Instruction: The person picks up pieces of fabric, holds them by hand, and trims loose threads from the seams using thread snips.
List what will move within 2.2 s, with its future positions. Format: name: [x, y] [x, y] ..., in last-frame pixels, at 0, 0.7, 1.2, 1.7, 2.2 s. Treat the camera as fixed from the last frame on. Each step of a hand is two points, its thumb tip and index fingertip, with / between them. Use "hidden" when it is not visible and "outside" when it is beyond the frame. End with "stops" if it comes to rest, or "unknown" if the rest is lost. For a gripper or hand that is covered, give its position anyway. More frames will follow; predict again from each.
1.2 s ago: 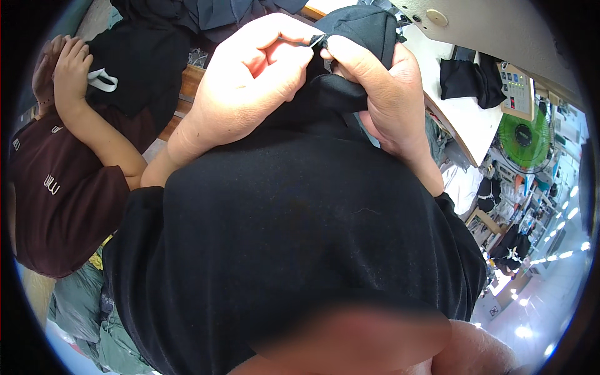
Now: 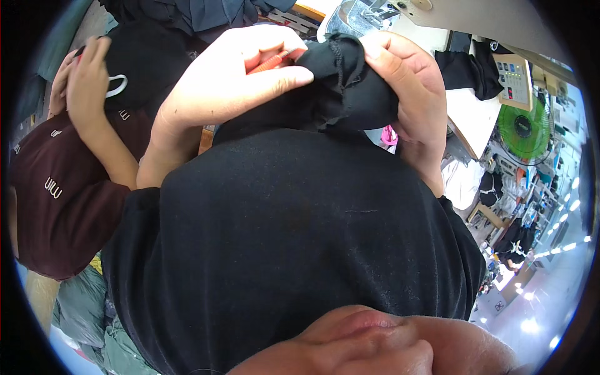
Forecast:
black fabric piece: [345, 82] [465, 72] stops
red thread snips: [272, 63] [268, 42] [329, 124] [300, 107] [281, 96]
left hand: [301, 79]/[299, 63] [287, 49]/[295, 55] [324, 117]/[359, 123] [239, 18]/[256, 1] [320, 77]/[346, 89]
right hand: [366, 51]/[355, 58] [496, 75]/[514, 77] [340, 139]/[333, 90] [422, 111]/[422, 108] [326, 114]/[316, 90]

